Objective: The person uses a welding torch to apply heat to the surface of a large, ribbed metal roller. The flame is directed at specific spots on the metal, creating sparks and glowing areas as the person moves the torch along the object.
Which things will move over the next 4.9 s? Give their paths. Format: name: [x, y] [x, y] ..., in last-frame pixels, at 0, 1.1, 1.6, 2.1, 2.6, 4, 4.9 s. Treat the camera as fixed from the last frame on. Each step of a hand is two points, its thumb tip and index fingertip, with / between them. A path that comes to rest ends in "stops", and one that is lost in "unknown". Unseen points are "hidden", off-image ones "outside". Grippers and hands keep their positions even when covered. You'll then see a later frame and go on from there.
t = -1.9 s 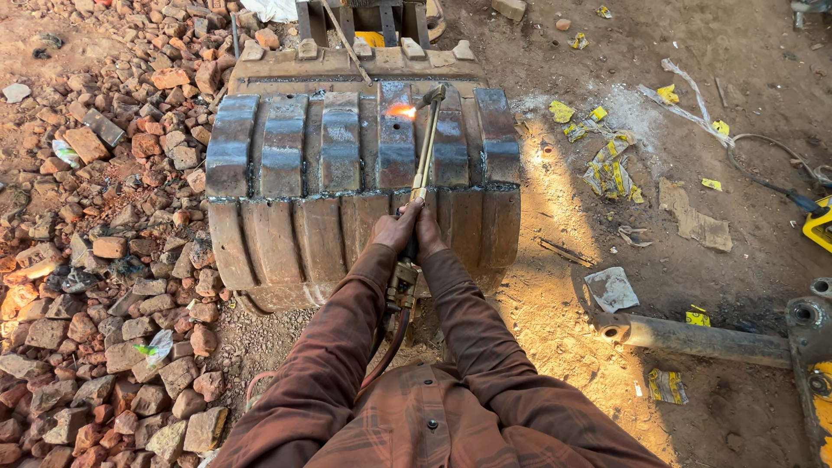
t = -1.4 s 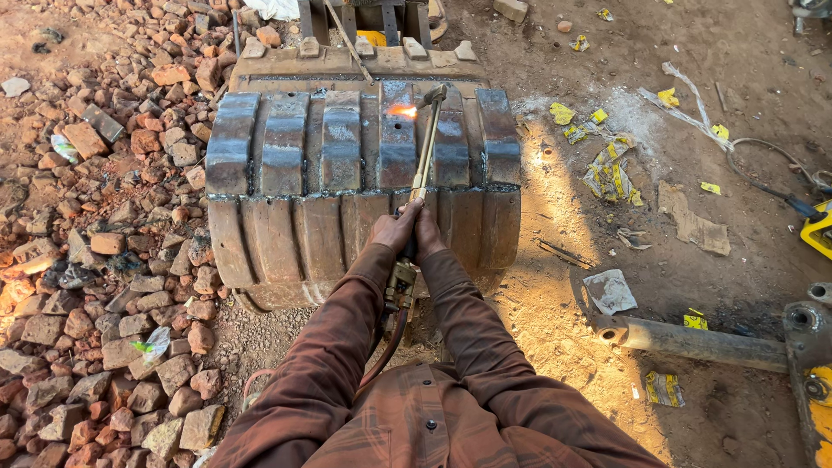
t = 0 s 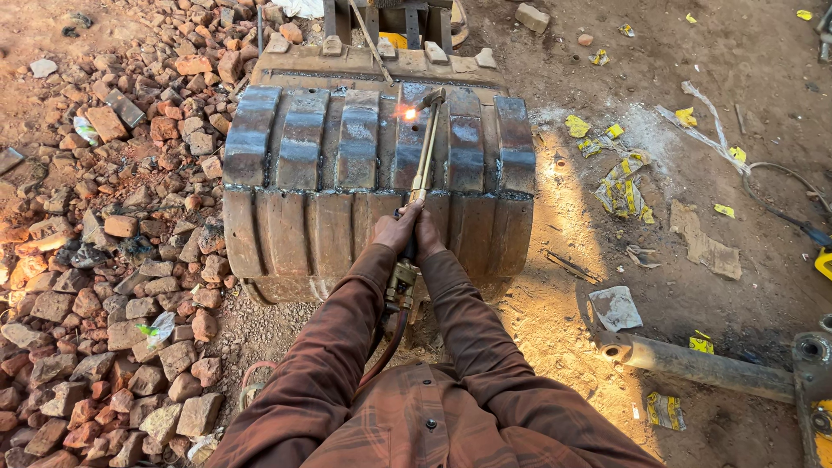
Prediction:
right hand: [404, 199]/[396, 205] [393, 203]/[390, 208] [399, 201]/[389, 207] [405, 199]/[394, 206] [415, 197]/[399, 205] [427, 192]/[409, 202] [423, 192]/[411, 204]

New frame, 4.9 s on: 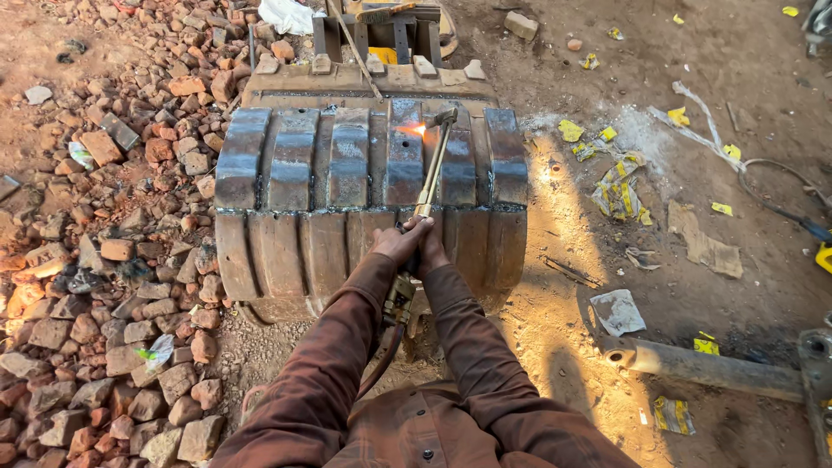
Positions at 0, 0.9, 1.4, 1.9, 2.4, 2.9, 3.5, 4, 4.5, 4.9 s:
brass gas welding torch with hoses: [421, 212] [419, 213] [413, 215] [405, 214] [399, 213] stops
left hand: [432, 214]/[398, 237] [433, 218]/[397, 237] [428, 217]/[392, 235] [418, 218]/[390, 233] [412, 216]/[381, 235] [408, 215]/[380, 229] [406, 215]/[382, 230] [406, 213]/[377, 238] stops
right hand: [416, 206]/[404, 219] [407, 218]/[381, 228] [402, 217]/[377, 228] [391, 217]/[362, 234] [387, 216]/[358, 230] [381, 214]/[357, 228] [379, 214]/[362, 224] [380, 212]/[370, 219] stops

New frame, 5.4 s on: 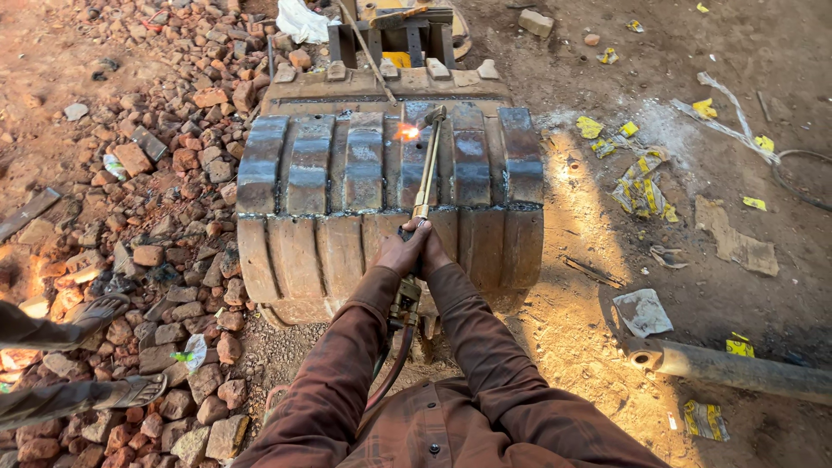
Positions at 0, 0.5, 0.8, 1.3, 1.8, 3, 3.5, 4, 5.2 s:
left hand: [434, 217]/[401, 239] [436, 216]/[402, 242] [437, 216]/[403, 240] [445, 214]/[426, 233] [444, 213]/[410, 237] [445, 215]/[410, 237] [438, 215]/[416, 242] [436, 214]/[416, 233] [426, 211]/[398, 234]
right hand: [404, 217]/[396, 228] [409, 217]/[403, 228] [411, 218]/[404, 229] [421, 211]/[411, 219] [422, 212]/[414, 221] [421, 216]/[412, 225] [415, 215]/[406, 225] [412, 212]/[404, 221] [399, 213]/[388, 220]

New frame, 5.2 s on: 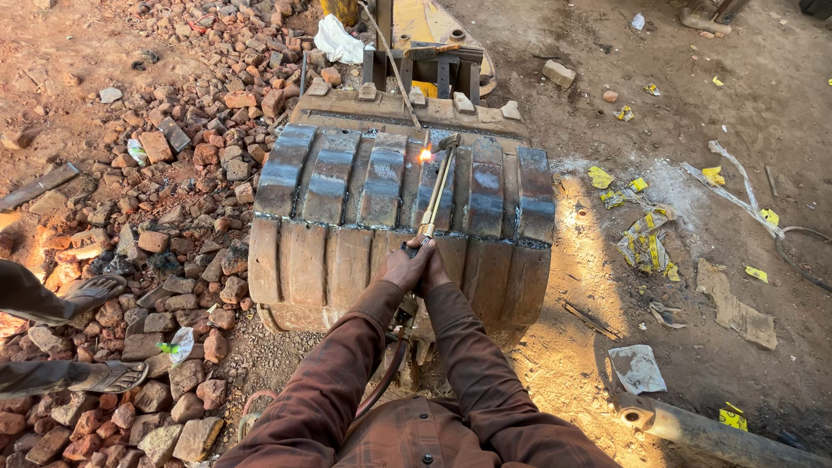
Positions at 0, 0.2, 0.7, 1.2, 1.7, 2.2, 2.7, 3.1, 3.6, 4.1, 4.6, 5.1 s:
brass gas welding torch with hoses: [425, 231] [424, 231] [423, 233] [425, 235] [429, 237] [435, 238] [437, 241] stops
left hand: [437, 236]/[406, 255] [437, 236]/[406, 258] [435, 236]/[411, 254] [437, 240]/[405, 256] [437, 244]/[402, 257] [438, 249]/[417, 276] [434, 246]/[421, 273] [429, 250]/[427, 265] [448, 269]/[430, 270] [446, 272]/[430, 270] stops
right hand: [410, 234]/[398, 240] [410, 234]/[399, 240] [409, 235]/[389, 246] [411, 235]/[400, 243] [416, 238]/[412, 251] [422, 240]/[415, 252] [428, 245]/[415, 253] [423, 243]/[416, 250] [432, 242]/[421, 252] [428, 243]/[425, 251] [420, 245]/[421, 249] [420, 242]/[420, 246]

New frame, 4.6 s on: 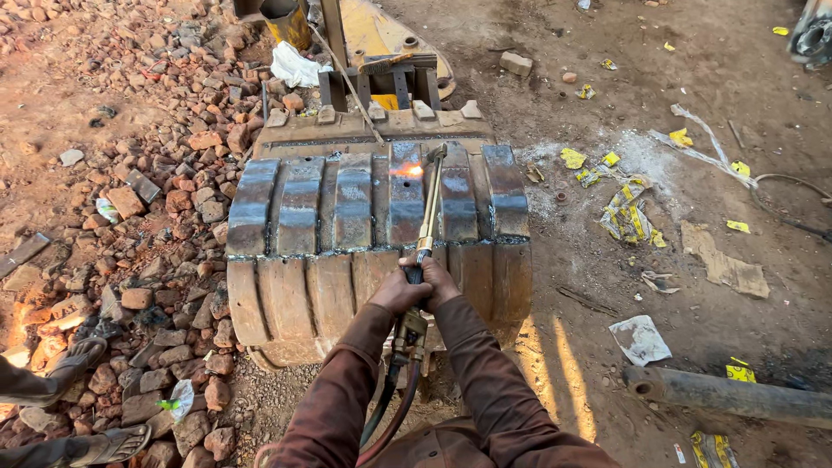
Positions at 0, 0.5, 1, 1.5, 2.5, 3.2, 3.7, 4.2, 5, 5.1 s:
brass gas welding torch with hoses: [424, 244] [422, 246] [418, 244] [413, 243] [404, 243] [399, 245] [401, 245] [408, 244] [415, 242] [416, 244]
left hand: [434, 286]/[415, 284] [431, 286]/[414, 282] [430, 283]/[408, 279] [424, 282]/[401, 281] [414, 285]/[393, 284] [410, 286]/[390, 284] [410, 286]/[387, 285] [419, 286]/[401, 280] [423, 285]/[399, 285] [427, 284]/[400, 281]
right hand: [401, 258]/[403, 261] [401, 254]/[402, 258] [396, 250]/[398, 255] [393, 250]/[396, 254] [383, 250]/[383, 255] [377, 253]/[377, 256] [378, 253]/[377, 255] [386, 252]/[384, 255] [393, 253]/[394, 254] [395, 254]/[396, 254]

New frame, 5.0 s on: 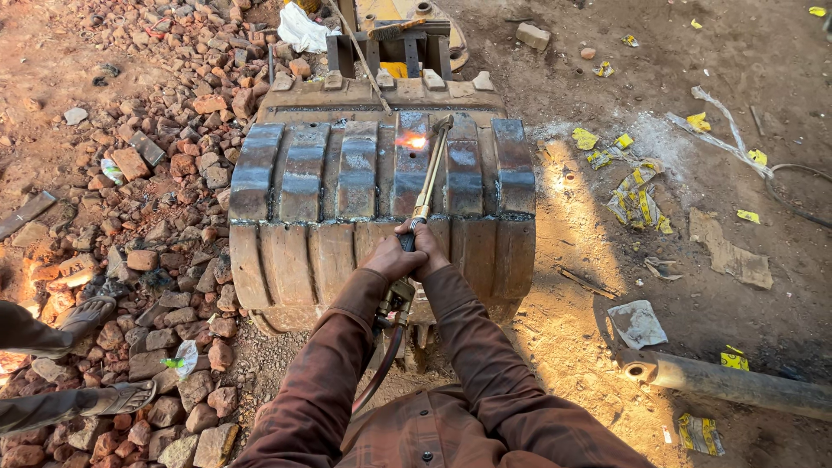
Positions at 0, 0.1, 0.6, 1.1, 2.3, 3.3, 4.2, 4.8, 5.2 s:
left hand: [426, 256]/[402, 255] [430, 256]/[403, 251] [434, 258]/[408, 244] [437, 259]/[408, 246] [439, 259]/[414, 248] [431, 257]/[395, 240] [426, 258]/[397, 243] [420, 260]/[390, 247] [419, 259]/[385, 246]

